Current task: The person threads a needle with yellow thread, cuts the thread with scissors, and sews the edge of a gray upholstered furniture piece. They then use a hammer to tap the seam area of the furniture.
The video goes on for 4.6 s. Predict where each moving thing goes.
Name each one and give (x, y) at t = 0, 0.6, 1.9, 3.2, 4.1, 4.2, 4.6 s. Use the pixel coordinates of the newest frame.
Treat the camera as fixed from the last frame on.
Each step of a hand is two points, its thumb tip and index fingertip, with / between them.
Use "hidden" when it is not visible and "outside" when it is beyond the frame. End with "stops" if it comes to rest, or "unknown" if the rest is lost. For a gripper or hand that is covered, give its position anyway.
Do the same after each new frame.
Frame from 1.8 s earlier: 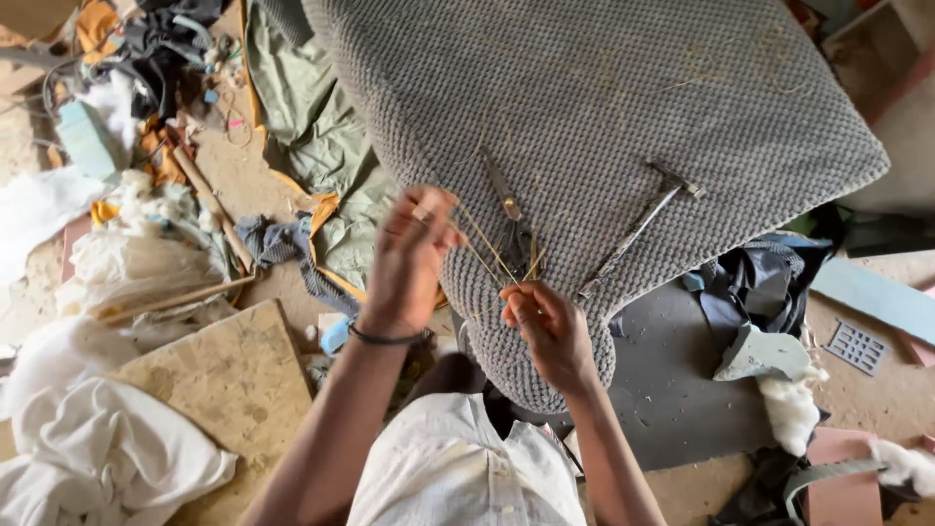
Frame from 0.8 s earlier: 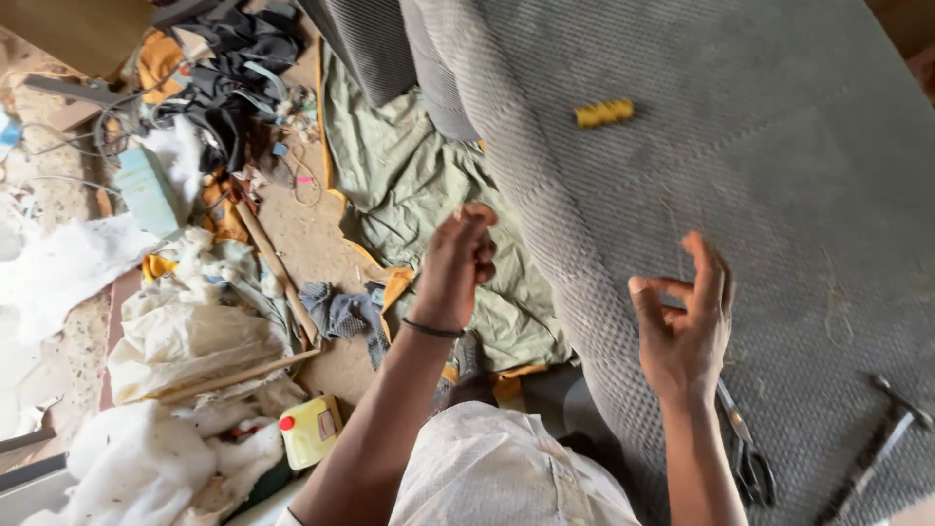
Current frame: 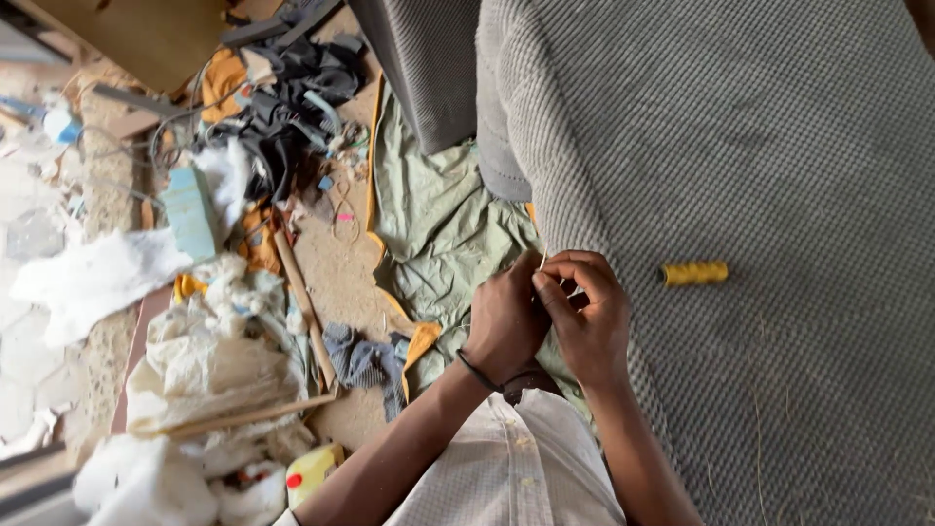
curved metal needle: (544, 263) (712, 72) (673, 205) hidden hidden hidden hidden
length of yellow thread: hidden hidden (672, 46) (614, 2) (597, 56) (597, 65) (606, 66)
left hand: (549, 287)/(546, 279) (661, 83)/(658, 87) outside outside/(610, 15) outside outside outside
right hand: (542, 268)/(543, 268) (721, 66)/(722, 60) (669, 196)/(665, 203) (614, 13)/(614, 27) (514, 237)/(506, 229) (491, 264)/(487, 256) (521, 253)/(512, 251)

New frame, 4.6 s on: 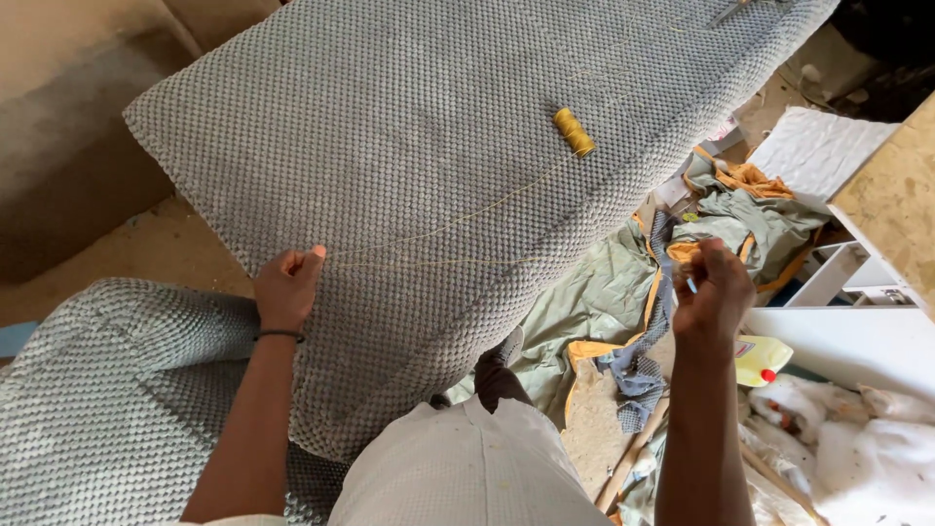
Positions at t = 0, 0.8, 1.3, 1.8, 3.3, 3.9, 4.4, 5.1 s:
black-handled scissors: (738, 6) (738, 6) outside (706, 7) (645, 165) (599, 164) (597, 157) (601, 151)
length of yellow thread: (453, 263) (444, 216) (520, 161) (518, 162) (469, 205) (463, 208) (467, 201) (459, 206)
left hand: (310, 254)/(308, 279) (557, 166)/(550, 167) (562, 113)/(532, 106) (553, 110)/(542, 102) (558, 139)/(557, 142) (560, 141)/(557, 143) (557, 138)/(556, 149) (551, 142)/(549, 146)
right hand: (706, 242)/(707, 250) (581, 151)/(581, 143) (743, 22)/outside (707, 8)/outside (679, 191)/(677, 191) (628, 182)/(630, 197) (624, 179)/(634, 188) (616, 166)/(623, 173)

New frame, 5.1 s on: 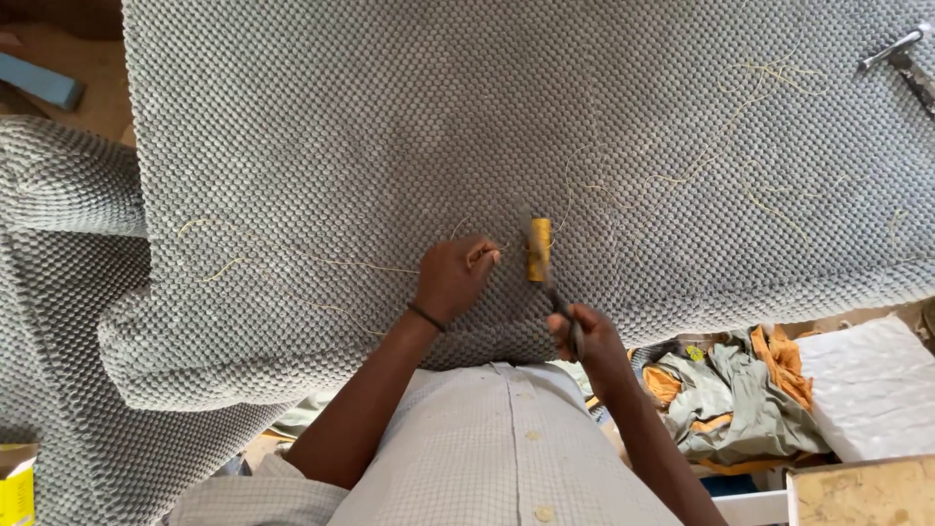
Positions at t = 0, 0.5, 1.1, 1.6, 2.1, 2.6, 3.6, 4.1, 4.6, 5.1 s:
black-handled scissors: (551, 292) (657, 243) (646, 232) stops
curved metal needle: hidden hidden (639, 253) (608, 269) (609, 281) (598, 275) (590, 257) (593, 262) (577, 215) (571, 238)
length of yellow thread: (351, 264) (356, 259) (361, 262) (353, 263) (347, 263) (342, 258) (337, 252) (337, 252) (345, 255) (353, 259)
left hand: (494, 256)/(494, 257) (511, 249)/(518, 247) (550, 245)/(565, 244) (546, 256)/(553, 237) (539, 250)/(548, 251) (529, 233)/(545, 241) (522, 220)/(541, 227) (537, 231)/(547, 235) (535, 239)/(543, 249) (547, 269)/(553, 269)
right hand: (547, 321)/(556, 329) (633, 286)/(664, 268) (636, 264)/(638, 238) (616, 275)/(613, 266) (619, 285)/(615, 276) (607, 284)/(607, 272) (602, 267)/(597, 253) (599, 255)/(614, 235) (547, 250)/(551, 239) (559, 268)/(559, 271)

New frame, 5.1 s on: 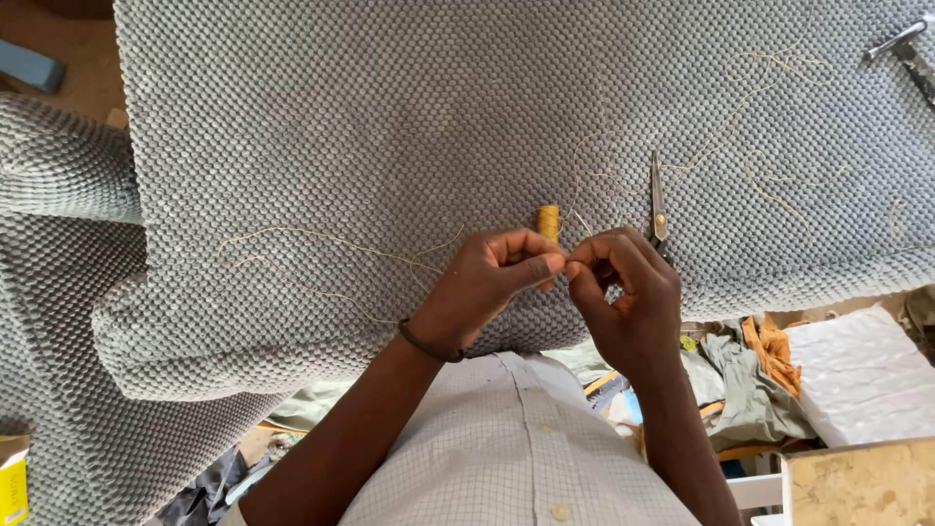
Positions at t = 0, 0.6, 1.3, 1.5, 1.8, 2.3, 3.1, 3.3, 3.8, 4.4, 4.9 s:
curved metal needle: (587, 228) (583, 225) (623, 254) (626, 259) (620, 265) (615, 267) (612, 261) (617, 262) (690, 269) (739, 264) (752, 279)
length of yellow thread: (365, 250) (362, 247) (358, 246) (356, 243) (351, 244) (350, 243) (352, 240) (354, 242) (376, 242) (487, 266) (530, 276)
left hand: (564, 259)/(568, 259) (555, 258)/(561, 261) (550, 234)/(554, 246) (550, 234)/(561, 235) (555, 235)/(562, 242) (558, 238)/(562, 248) (557, 232)/(566, 239) (560, 233)/(574, 237) (619, 230)/(632, 237) (699, 289)/(694, 290) (721, 316)/(715, 306)
right hand: (575, 258)/(575, 261) (567, 256)/(569, 252) (631, 262)/(642, 244) (636, 268)/(650, 254) (627, 273)/(645, 269) (612, 271)/(627, 273) (612, 265)/(625, 265) (613, 266)/(627, 266) (707, 272)/(712, 267) (717, 284)/(713, 288) (766, 297)/(722, 311)

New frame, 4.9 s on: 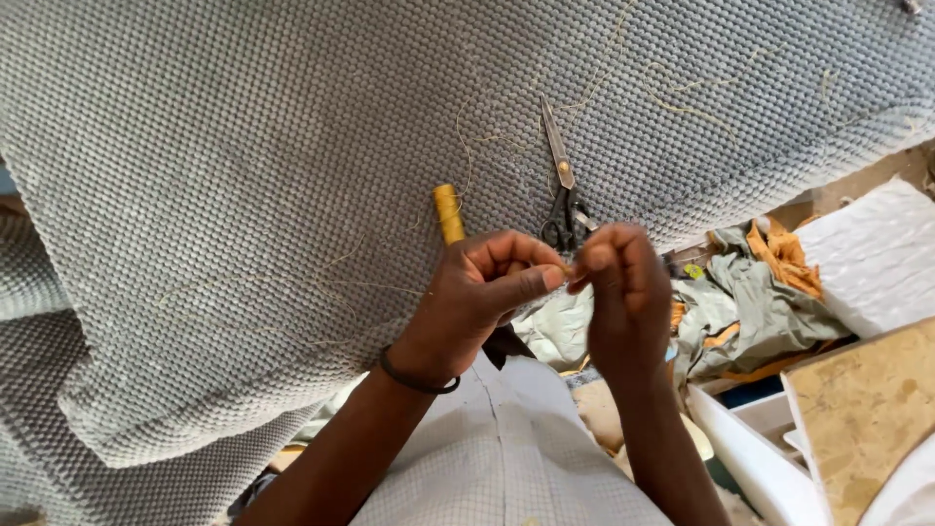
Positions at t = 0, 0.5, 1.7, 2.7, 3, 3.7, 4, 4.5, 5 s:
curved metal needle: (587, 224) (640, 350) (644, 443) (631, 415) (633, 417) (627, 421) (605, 416) (619, 412) (634, 411)
length of yellow thread: (351, 285) (346, 302) (358, 335) (353, 324) (356, 327) (357, 332) (359, 330) (345, 331) (350, 328)
left hand: (564, 272)/(565, 261) (563, 312)/(559, 312) (599, 376)/(589, 377) (592, 364)/(594, 362) (599, 375)/(603, 371) (595, 381)/(609, 370) (586, 357)/(579, 373) (582, 338)/(592, 330) (590, 378)/(608, 364)
right hand: (595, 242)/(576, 263) (660, 369)/(675, 342) (657, 450)/(657, 432) (644, 419)/(640, 409) (648, 420)/(644, 412) (640, 421)/(631, 416) (614, 411)/(607, 408) (634, 417)/(636, 399) (654, 424)/(669, 401)

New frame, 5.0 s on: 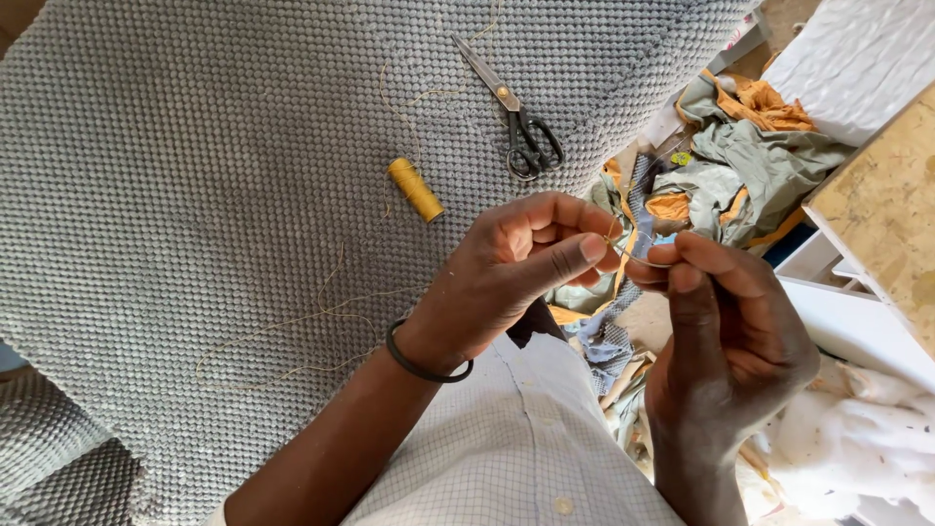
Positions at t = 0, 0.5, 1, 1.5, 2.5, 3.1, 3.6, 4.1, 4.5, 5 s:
curved metal needle: (662, 266) (646, 259) (619, 255) (617, 261) (613, 274) (613, 274) (604, 274) (612, 279) (607, 280) (597, 271)
left hand: (600, 247)/(616, 233) (621, 261)/(613, 248) (620, 250)/(606, 247) (605, 248)/(587, 256) (608, 260)/(592, 262) (612, 264)/(590, 260) (610, 267)/(593, 269) (599, 267)/(596, 272) (606, 272)/(591, 276) (600, 265)/(587, 270)
right hand: (686, 267)/(693, 240) (667, 260)/(680, 237) (654, 257)/(669, 235) (600, 248)/(608, 234) (647, 246)/(656, 233) (605, 269)/(613, 225) (623, 255)/(620, 249) (685, 246)/(672, 242) (607, 271)/(622, 216) (622, 245)/(619, 244)

